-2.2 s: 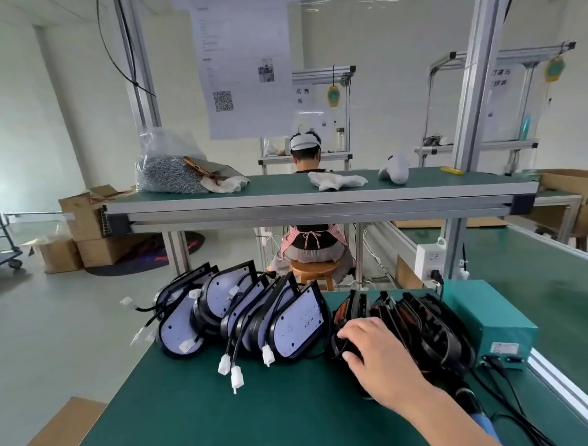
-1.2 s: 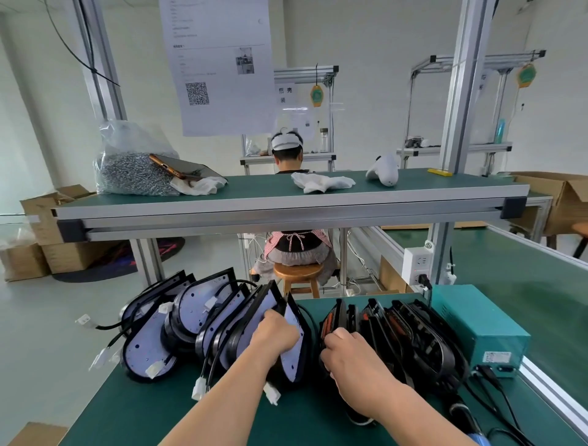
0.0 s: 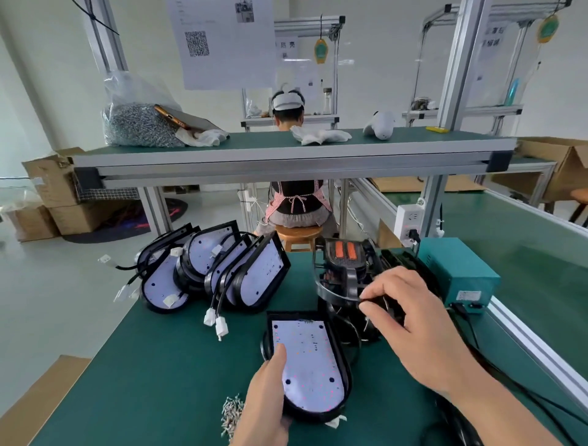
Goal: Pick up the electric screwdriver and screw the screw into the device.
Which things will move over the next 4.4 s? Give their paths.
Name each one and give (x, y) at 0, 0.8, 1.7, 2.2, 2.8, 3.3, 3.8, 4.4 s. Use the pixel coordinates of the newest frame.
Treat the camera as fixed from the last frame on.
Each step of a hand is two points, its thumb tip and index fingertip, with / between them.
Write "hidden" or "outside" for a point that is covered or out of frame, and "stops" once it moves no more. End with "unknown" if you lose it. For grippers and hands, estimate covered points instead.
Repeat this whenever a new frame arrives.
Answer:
black housing with pale LED panel and cable: (308, 366) outside outside outside stops
black cover frame with two orange strips: (344, 271) (327, 430) (314, 436) stops
blue and black electric screwdriver: (444, 365) (444, 365) (448, 366) (471, 376) (469, 392) (457, 371) (457, 340) (408, 371)
small silver screw: hidden hidden hidden hidden hidden hidden (270, 371) (349, 354)
left hand: (288, 342)/(301, 353) (312, 427)/(308, 431) (282, 420)/(300, 421) (248, 391)/(247, 391) (247, 397)/(247, 395) (228, 397)/(240, 396) (266, 370)/(265, 377) (355, 363)/(352, 363)
right hand: (362, 306)/(362, 306) outside (422, 382)/(454, 362) (446, 375)/(447, 387) (473, 385)/(439, 365) (458, 348)/(431, 345) (465, 323)/(458, 322) (388, 341)/(372, 341)

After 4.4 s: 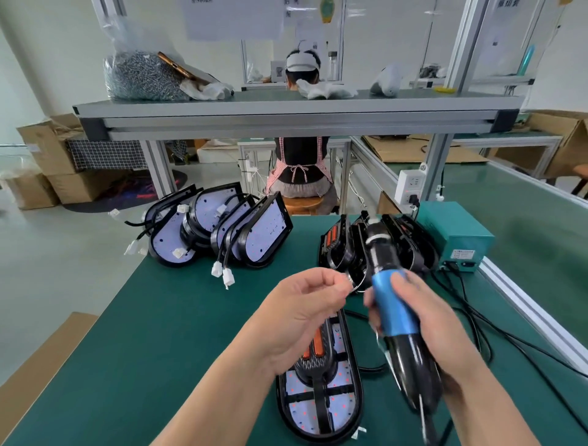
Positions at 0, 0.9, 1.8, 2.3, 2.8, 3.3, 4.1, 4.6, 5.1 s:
blue and black electric screwdriver: (401, 322) (382, 290) (425, 266) (453, 240) (442, 241) (434, 249) (444, 239) (411, 214) (382, 214)
small silver screw: (350, 283) hidden hidden (312, 307) (315, 320) (321, 320) (330, 313) (329, 298) (342, 309)
left hand: (355, 290)/(352, 290) (329, 261)/(321, 264) (372, 284)/(374, 279) (301, 306)/(312, 302) (309, 328)/(318, 320) (316, 327)/(322, 320) (326, 317)/(331, 301) (322, 322)/(302, 282) (351, 351)/(321, 330)
right hand: (386, 277)/(370, 280) (367, 344)/(374, 282) (404, 238)/(410, 242) (448, 202)/(440, 215) (434, 203)/(432, 218) (423, 212)/(424, 229) (422, 211)/(421, 225) (388, 197)/(392, 210) (354, 208)/(362, 216)

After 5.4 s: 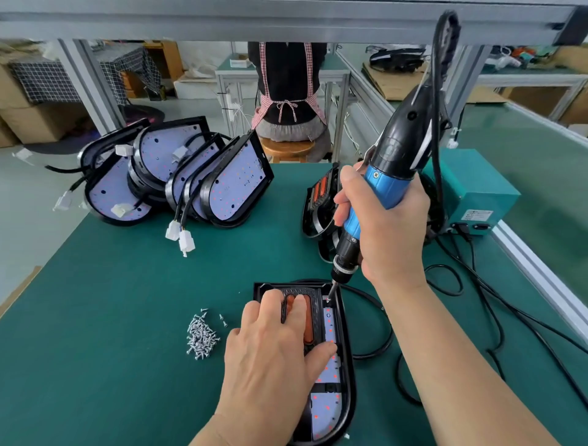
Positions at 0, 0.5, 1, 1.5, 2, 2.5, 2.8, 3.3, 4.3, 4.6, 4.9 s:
black housing with pale LED panel and cable: (314, 362) (314, 362) (312, 362) (316, 349) (298, 351) (298, 351) (298, 351) (298, 351) (298, 351) (298, 351) (304, 357)
black cover frame with two orange strips: (309, 342) (309, 342) (310, 339) (313, 324) (297, 331) (297, 331) (297, 331) (297, 331) (297, 331) (297, 331) (302, 337)
blue and black electric screwdriver: (389, 179) (388, 191) (381, 200) (539, 184) (484, 199) (434, 212) (423, 208) (441, 219) (484, 215) (423, 231) (406, 239)
small silver screw: (328, 299) (331, 302) (332, 304) (329, 282) (329, 282) (329, 282) (329, 282) (329, 282) (329, 282) (329, 282) hidden
small silver screw: hidden hidden hidden hidden hidden hidden (260, 304) (274, 311) (316, 336) (331, 376) (339, 388)
left hand: (340, 339)/(309, 280) (341, 337)/(314, 291) (336, 333)/(309, 310) (334, 322)/(309, 292) (236, 286)/(249, 288) (230, 314)/(231, 314) (253, 309)/(250, 307) (282, 326)/(272, 306) (270, 321)/(267, 293) (312, 332)/(267, 289) (311, 331)/(248, 276)
right hand: (345, 169)/(357, 178) (346, 185)/(355, 189) (333, 199)/(341, 191) (496, 145)/(509, 162) unknown

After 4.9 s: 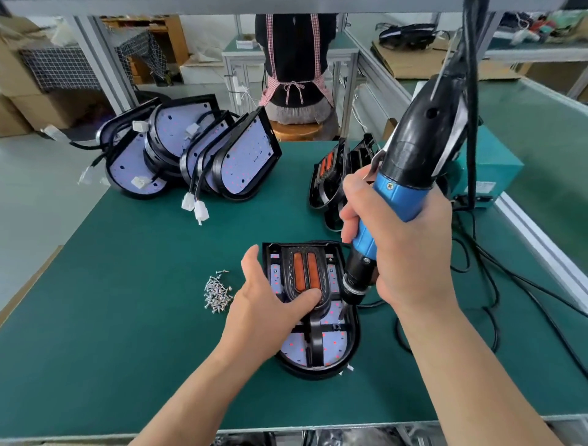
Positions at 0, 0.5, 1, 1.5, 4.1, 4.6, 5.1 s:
blue and black electric screwdriver: (402, 191) (409, 196) (402, 208) (373, 221) hidden hidden (413, 110)
small silver screw: hidden hidden hidden hidden (282, 264) (282, 259) (283, 228)
left hand: (317, 287)/(258, 240) (317, 286)/(260, 245) (316, 286)/(261, 246) (319, 285)/(266, 246) (276, 270)/(276, 260) (270, 263)/(267, 256) (291, 281)/(252, 249)
right hand: (349, 179)/(360, 188) (360, 182)/(368, 189) (351, 196)/(361, 206) (323, 219)/(336, 228) unknown

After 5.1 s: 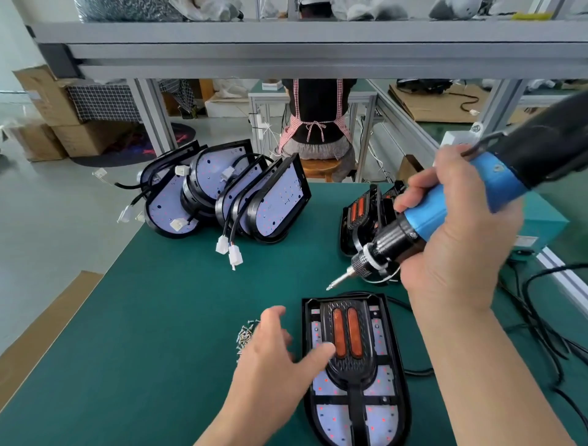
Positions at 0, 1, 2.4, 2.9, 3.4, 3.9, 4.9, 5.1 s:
black housing with pale LED panel and cable: (355, 372) (360, 364) (363, 398) stops
black cover frame with two orange strips: (350, 355) (357, 348) (360, 377) (360, 377) (360, 377) (360, 377) (360, 377) (362, 391)
blue and black electric screwdriver: (478, 187) (355, 200) hidden hidden hidden hidden hidden hidden
small silver screw: (329, 288) (321, 309) (322, 317) stops
small silver screw: hidden hidden hidden hidden (322, 324) (331, 341) (336, 383) (333, 389)
left hand: (333, 343)/(288, 300) (354, 336)/(331, 304) (272, 312)/(268, 329) (251, 307)/(259, 310) (325, 356)/(327, 353) (339, 387)/(343, 368) (312, 336)/(299, 338) (342, 347)/(314, 333)
right hand: (433, 152)/(442, 160) (328, 200)/(338, 205) (509, 236)/(527, 248) (521, 257)/(546, 273) (537, 237)/(542, 251) (499, 243)/(524, 264) (390, 254)/(405, 262) (353, 271)/(366, 271)

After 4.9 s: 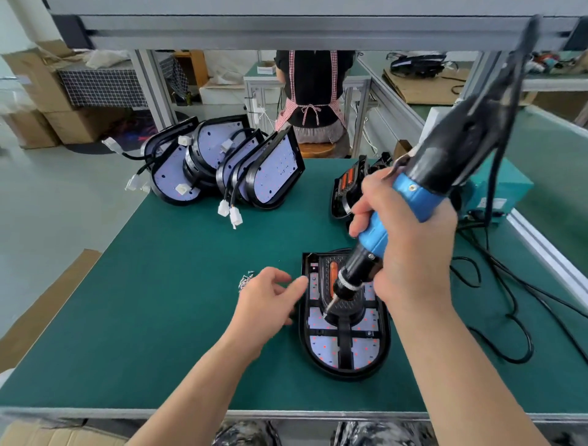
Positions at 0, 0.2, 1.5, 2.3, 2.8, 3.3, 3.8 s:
black housing with pale LED panel and cable: (345, 315) (345, 316) (347, 334) (349, 302) (350, 297) (346, 297) (343, 292)
black cover frame with two orange strips: (342, 302) (345, 309) (349, 325) (348, 288) (348, 283) (344, 283) (340, 279)
blue and black electric screwdriver: (415, 195) (378, 207) (352, 232) (531, 234) (501, 258) (521, 262) (521, 262)
small silver screw: (325, 315) (323, 322) (321, 335) (321, 322) hidden hidden hidden
left hand: (304, 278)/(293, 282) (329, 279)/(306, 279) (326, 283)/(323, 276) (340, 271)/(317, 262) (324, 268)/(316, 265) (319, 266)/(313, 269) (312, 263)/(308, 279)
right hand: (365, 184)/(376, 190) (336, 202)/(347, 204) (294, 238)/(308, 240) (494, 215)/(500, 224) (459, 253)/(474, 262) (454, 259)/(462, 237) (363, 254)/(381, 286)

